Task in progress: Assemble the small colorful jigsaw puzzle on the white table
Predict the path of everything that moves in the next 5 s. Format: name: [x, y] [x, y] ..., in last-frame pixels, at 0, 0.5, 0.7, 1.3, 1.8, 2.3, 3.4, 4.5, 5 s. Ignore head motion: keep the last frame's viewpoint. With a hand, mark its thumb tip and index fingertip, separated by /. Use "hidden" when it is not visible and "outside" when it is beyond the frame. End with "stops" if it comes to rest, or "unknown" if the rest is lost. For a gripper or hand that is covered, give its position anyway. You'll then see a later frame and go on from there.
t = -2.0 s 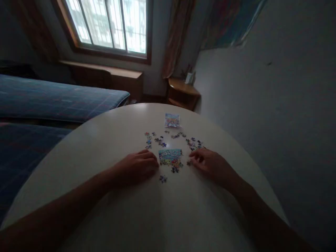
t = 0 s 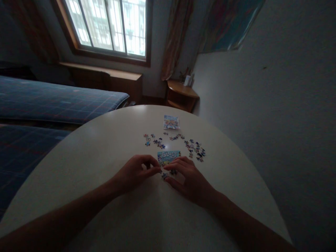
gray-blue puzzle piece: [160, 169] [159, 171] [161, 172] [163, 175] [164, 175] [163, 177] [163, 177] hidden [163, 177]
small cluster of joined puzzle pieces: [164, 176] [164, 178] [164, 178] [165, 181] [165, 182] [165, 184] [162, 183] [164, 180] [165, 181]
left hand: [160, 169]/[158, 171] [154, 174]/[158, 171] [156, 179]/[162, 173] [160, 182]/[161, 170] [160, 185]/[161, 171] [159, 184]/[161, 171] [159, 181]/[167, 181] [160, 183]/[164, 182] [148, 158]/[152, 158]
right hand: [166, 179]/[164, 170] [171, 181]/[166, 180] [172, 181]/[167, 181] [168, 179]/[164, 172] [169, 174]/[163, 172] [168, 177]/[163, 172] [167, 187]/[167, 184] [170, 183]/[168, 185] [168, 185]/[165, 181]

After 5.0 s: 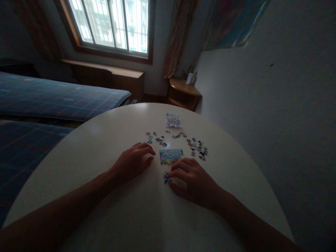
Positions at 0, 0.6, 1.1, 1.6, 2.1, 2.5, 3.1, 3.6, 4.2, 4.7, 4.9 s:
bright blue puzzle piece: [150, 141] [150, 141] [150, 141] [150, 141] [146, 145] [145, 145] [142, 146] hidden hidden hidden hidden
left hand: [151, 157]/[154, 156] [146, 152]/[148, 147] [145, 153]/[147, 144] [146, 152]/[149, 135] [145, 151]/[148, 136] [144, 150]/[147, 139] [143, 148]/[147, 140] [143, 147]/[147, 142] [148, 151]/[152, 147] [147, 152]/[153, 144] [147, 153]/[154, 143]
right hand: [171, 183]/[168, 179] [174, 179]/[172, 180] [175, 177]/[174, 180] [173, 179]/[173, 182] [176, 176]/[175, 179] [187, 165]/[183, 164] [193, 162]/[190, 159] stops

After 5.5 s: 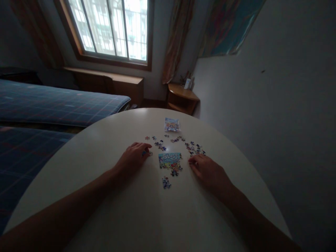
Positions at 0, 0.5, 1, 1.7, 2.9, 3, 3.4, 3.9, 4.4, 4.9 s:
pale multicolored puzzle piece: [150, 153] [151, 154] [153, 152] [156, 164] hidden hidden hidden hidden hidden hidden
yellow-green puzzle piece: [190, 162] [190, 162] [184, 164] [183, 164] [182, 156] [181, 156] [182, 157] [181, 158] [182, 160] [182, 162]
left hand: [147, 153]/[151, 148] [149, 154]/[149, 153] [150, 155]/[152, 152] [153, 164]/[157, 160] [164, 190]/[174, 174] [164, 190]/[173, 175] stops
right hand: [192, 164]/[189, 164] [193, 164]/[190, 164] [186, 164]/[183, 163] [184, 165]/[181, 164] [185, 158]/[183, 156] [185, 157]/[181, 155] [184, 158]/[183, 157] [183, 160]/[182, 160] [182, 159]/[182, 160] [183, 167]/[180, 163]

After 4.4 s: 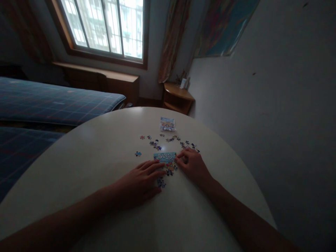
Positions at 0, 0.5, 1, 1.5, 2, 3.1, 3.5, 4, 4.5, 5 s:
reddish puzzle piece: hidden hidden [185, 163] [185, 163] [185, 163] [185, 164] [181, 168] [179, 172] [178, 182] [173, 188]
left hand: [157, 189]/[167, 175] [157, 188]/[166, 176] [157, 188]/[168, 176] [157, 188]/[168, 177] [156, 187]/[168, 177] [155, 187]/[164, 168] [156, 187]/[164, 169] [155, 182]/[163, 167] [148, 172]/[158, 166] [149, 166]/[152, 166]
right hand: [176, 158]/[177, 159] [177, 166]/[174, 162] [188, 154]/[184, 147] [203, 151]/[193, 147] [202, 152]/[191, 149] [187, 161]/[184, 159] [187, 163]/[183, 159] [183, 174]/[181, 172] [183, 184]/[180, 181] [180, 189]/[176, 188]

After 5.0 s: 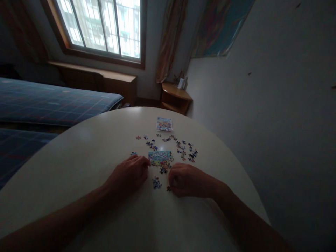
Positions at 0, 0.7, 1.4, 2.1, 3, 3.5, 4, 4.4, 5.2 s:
reddish puzzle piece: [169, 188] [162, 176] [153, 168] [152, 172] stops
pink-orange puzzle piece: [183, 157] [183, 157] [183, 157] [183, 157] [183, 157] [183, 157] [183, 160] [182, 161] [182, 166]
left hand: [145, 167]/[148, 167] [156, 183]/[159, 179] [146, 167]/[150, 168] [146, 168]/[151, 162] [149, 169]/[152, 160] [136, 157]/[140, 152] stops
right hand: [176, 189]/[172, 188] [166, 179]/[161, 176] [163, 177]/[156, 167] [159, 196]/[152, 175] [186, 156]/[184, 154] [185, 159]/[181, 156] [185, 164]/[183, 158] [186, 163]/[185, 163] [186, 163]/[182, 162]

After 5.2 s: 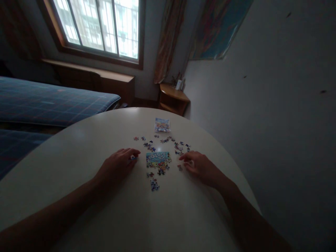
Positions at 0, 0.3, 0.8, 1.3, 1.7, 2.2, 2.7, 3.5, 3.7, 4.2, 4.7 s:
pink-orange puzzle piece: [180, 167] [175, 169] [173, 170] [172, 169] [173, 170] [173, 170] [173, 170] [173, 170] [173, 170] hidden hidden
dark green puzzle piece: hidden hidden [182, 155] [182, 155] [182, 155] [183, 159] [183, 160] [180, 163] [175, 164] [165, 172] [162, 175]
left hand: [134, 158]/[139, 155] [135, 158]/[139, 155] [135, 158]/[139, 155] [135, 159]/[139, 155] [135, 159]/[139, 155] [135, 159]/[139, 155] [136, 158]/[139, 156] [149, 188]/[162, 178] [148, 190]/[163, 181] stops
right hand: [184, 164]/[180, 163] [178, 169]/[178, 169] [178, 170]/[174, 169] [177, 170]/[175, 169] [185, 156]/[183, 152] [185, 161]/[182, 158] [184, 162]/[183, 161] [182, 164]/[183, 163] [177, 166]/[173, 162] [168, 172]/[164, 171] [165, 177]/[162, 176]

